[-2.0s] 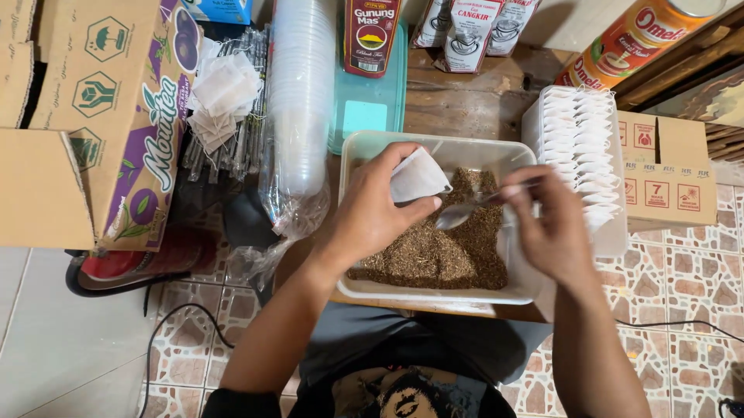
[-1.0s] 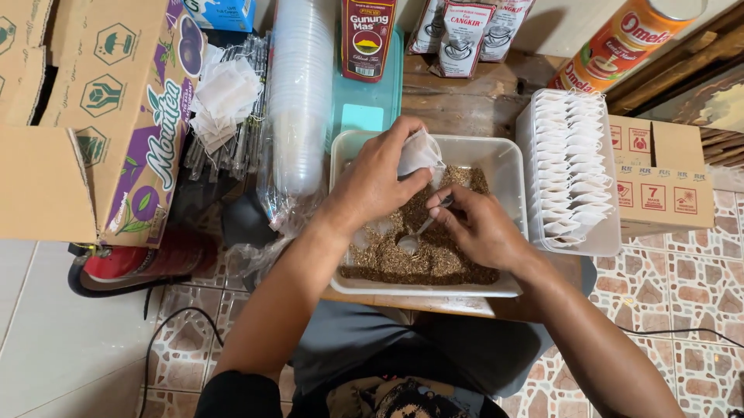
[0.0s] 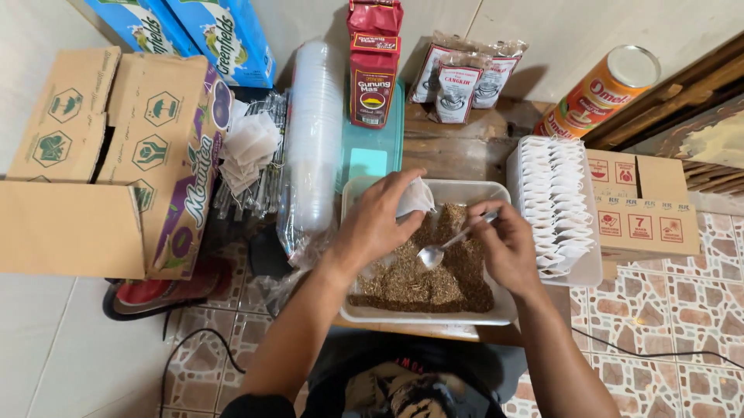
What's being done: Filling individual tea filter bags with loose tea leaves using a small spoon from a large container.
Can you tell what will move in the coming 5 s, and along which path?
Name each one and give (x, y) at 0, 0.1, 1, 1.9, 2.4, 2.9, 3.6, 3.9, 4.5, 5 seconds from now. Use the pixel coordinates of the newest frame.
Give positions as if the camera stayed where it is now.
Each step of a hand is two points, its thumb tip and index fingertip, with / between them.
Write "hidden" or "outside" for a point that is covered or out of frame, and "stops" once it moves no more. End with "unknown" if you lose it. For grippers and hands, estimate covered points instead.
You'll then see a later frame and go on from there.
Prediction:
small metal spoon: (457, 238) (465, 234) (461, 235) (424, 271) (427, 275) (494, 247) (496, 231) (474, 232) (477, 240) (466, 244)
white tea filter bag: (415, 199) (415, 205) (415, 234) (412, 227) (411, 222) (414, 233) (425, 249) (427, 247) (432, 254) (422, 249)
left hand: (416, 214)/(423, 173) (414, 220)/(422, 179) (424, 256)/(424, 220) (417, 250)/(417, 210) (417, 237)/(414, 211) (421, 251)/(418, 211) (434, 264)/(429, 226) (439, 275)/(430, 235) (440, 275)/(443, 246) (438, 270)/(439, 253)
right hand: (474, 219)/(470, 211) (488, 213)/(483, 206) (489, 236)/(484, 234) (434, 270)/(429, 265) (438, 266)/(432, 258) (513, 232)/(512, 221) (523, 215)/(522, 205) (493, 225)/(490, 215) (497, 231)/(490, 233) (477, 240)/(473, 240)

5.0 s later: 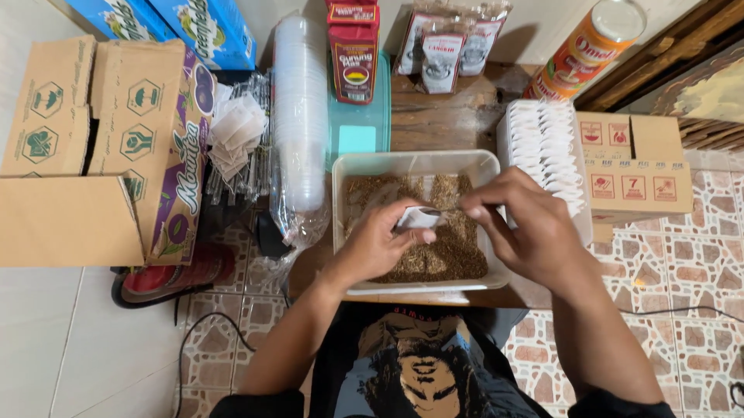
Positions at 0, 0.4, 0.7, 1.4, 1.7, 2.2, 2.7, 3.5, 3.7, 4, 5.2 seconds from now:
small metal spoon: (456, 210) (458, 203) (417, 213) (430, 222) (470, 217) (479, 201) (470, 209) (478, 184) (470, 198) (430, 227) (491, 201)
white tea filter bag: (416, 219) (382, 203) (390, 202) (386, 207) (392, 213) (413, 225) (423, 222) (400, 198) (399, 196) (389, 194) (395, 211)
left hand: (433, 239)/(433, 222) (391, 225)/(379, 185) (391, 219)/(396, 176) (391, 221)/(386, 187) (397, 227)/(393, 189) (424, 244)/(410, 206) (431, 238)/(427, 206) (408, 216)/(403, 192) (406, 214)/(401, 190) (407, 215)/(390, 177) (405, 229)/(399, 194)
right hand: (466, 205)/(462, 205) (480, 193)/(477, 186) (416, 210)/(414, 205) (437, 209)/(433, 204) (486, 198)/(482, 187) (499, 186)/(501, 182) (489, 206)/(492, 204) (514, 174)/(512, 171) (506, 189)/(505, 183) (441, 221)/(438, 215) (513, 181)/(512, 169)

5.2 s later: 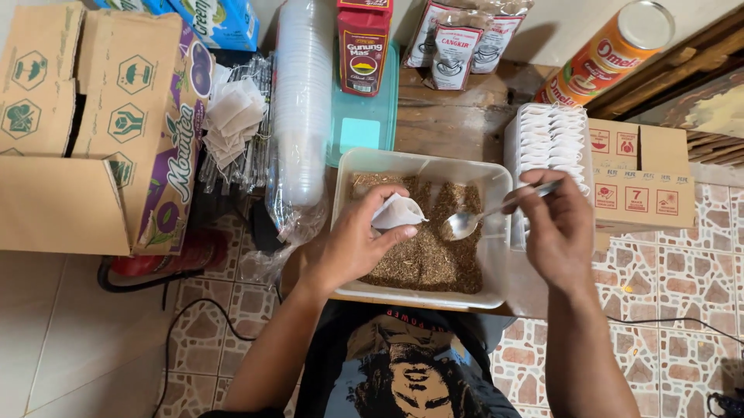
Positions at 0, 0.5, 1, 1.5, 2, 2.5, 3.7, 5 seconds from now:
small metal spoon: (498, 209) (472, 199) (473, 206) (520, 233) (464, 229) (425, 212) (497, 210) (448, 203)
white tea filter bag: (398, 212) (421, 221) (415, 221) (412, 221) (392, 197) (398, 202) (403, 209) (411, 218)
left hand: (407, 233)/(403, 195) (425, 247)/(420, 204) (422, 241)/(418, 223) (416, 233)/(420, 202) (404, 224)/(388, 172) (413, 216)/(398, 173) (416, 225)/(404, 190) (419, 233)/(419, 205)
right hand: (522, 190)/(522, 178) (491, 190)/(491, 183) (501, 213)/(496, 213) (559, 237)/(566, 235) (483, 225)/(480, 215) (419, 223)/(414, 221) (520, 190)/(518, 169) (462, 204)/(453, 200)

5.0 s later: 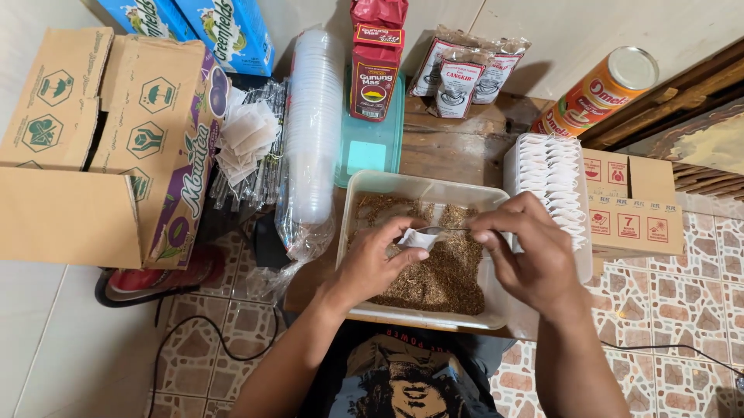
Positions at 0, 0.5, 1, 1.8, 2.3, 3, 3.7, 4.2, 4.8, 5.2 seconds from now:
small metal spoon: (460, 229) (453, 238) (507, 270) (469, 280) stops
white tea filter bag: (416, 240) (415, 242) (413, 238) (421, 234) (436, 253) (447, 247) (609, 251) (576, 262) (564, 257) (566, 258)
left hand: (424, 256)/(424, 228) (424, 257)/(423, 227) (420, 251)/(411, 213) (424, 246)/(418, 200) (442, 265)/(439, 220) (438, 266)/(433, 250) (563, 246)/(536, 249) (552, 234)/(550, 233) (547, 238)/(546, 239) (551, 241)/(545, 238)
right hand: (468, 230)/(461, 225) (465, 240)/(458, 241) (516, 269)/(513, 261) (498, 293)/(509, 276) (442, 280)/(451, 251) (447, 255)/(449, 253) (616, 262)/(620, 242) (583, 270)/(585, 255) (564, 267)/(579, 261) (573, 269)/(577, 255)

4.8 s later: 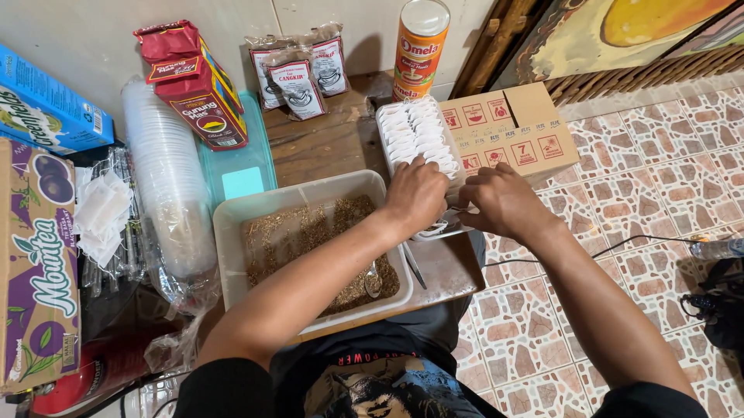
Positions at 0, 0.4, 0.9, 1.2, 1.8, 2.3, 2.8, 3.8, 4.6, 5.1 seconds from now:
white tea filter bag: hidden hidden hidden hidden hidden (96, 214) (73, 241) (290, 250) (298, 257) (308, 254)
left hand: (436, 198)/(436, 199) (439, 199)/(435, 198) (412, 220)/(409, 226) (337, 237)/(327, 239) (150, 305)/(126, 292) (87, 365)/(81, 354) (75, 315)/(24, 306) (288, 228)/(296, 239) (310, 276)/(314, 245) (316, 280)/(321, 247)
right hand: (455, 220)/(466, 209) (462, 219)/(462, 205) (465, 208)/(472, 199) (388, 242)/(384, 228) (153, 224)/(142, 217) (114, 211)/(116, 211) (90, 231)/(39, 208) (308, 249)/(313, 220) (326, 258)/(328, 261) (342, 249)/(338, 258)

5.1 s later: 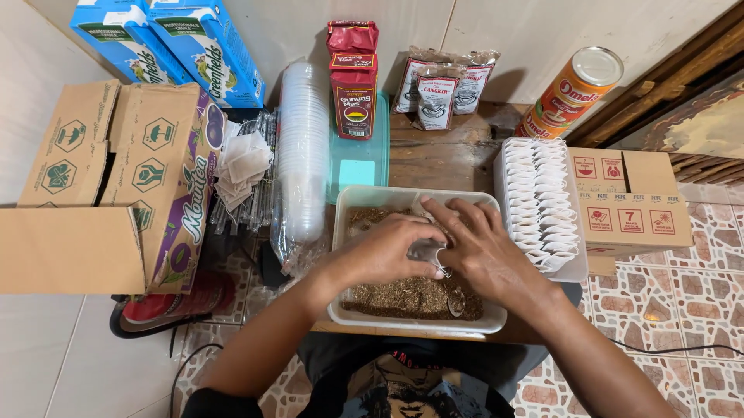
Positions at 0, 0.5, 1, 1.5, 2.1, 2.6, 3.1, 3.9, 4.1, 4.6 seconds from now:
small metal spoon: (457, 291) (457, 291) (457, 291) (457, 291) (460, 277) (447, 281) (423, 265) (398, 273) (416, 264) (470, 233)
white tea filter bag: (427, 251) (426, 259) (417, 249) (404, 250) (401, 250) (402, 249) (391, 244) (383, 243) (377, 239) (399, 245)
left hand: (438, 277)/(444, 248) (439, 285)/(447, 249) (427, 274)/(433, 245) (411, 266)/(418, 238) (407, 266)/(417, 238) (408, 266)/(416, 239) (397, 258)/(403, 231) (390, 257)/(397, 227) (383, 256)/(389, 223) (403, 261)/(409, 228)
right hand: (454, 256)/(448, 264) (460, 269)/(447, 267) (460, 269)/(449, 253) (474, 236)/(471, 238) (476, 239)/(475, 240) (462, 276)/(454, 273) (453, 262)/(445, 256) (416, 259)/(405, 259) (443, 251)/(432, 247) (505, 218)/(498, 208)

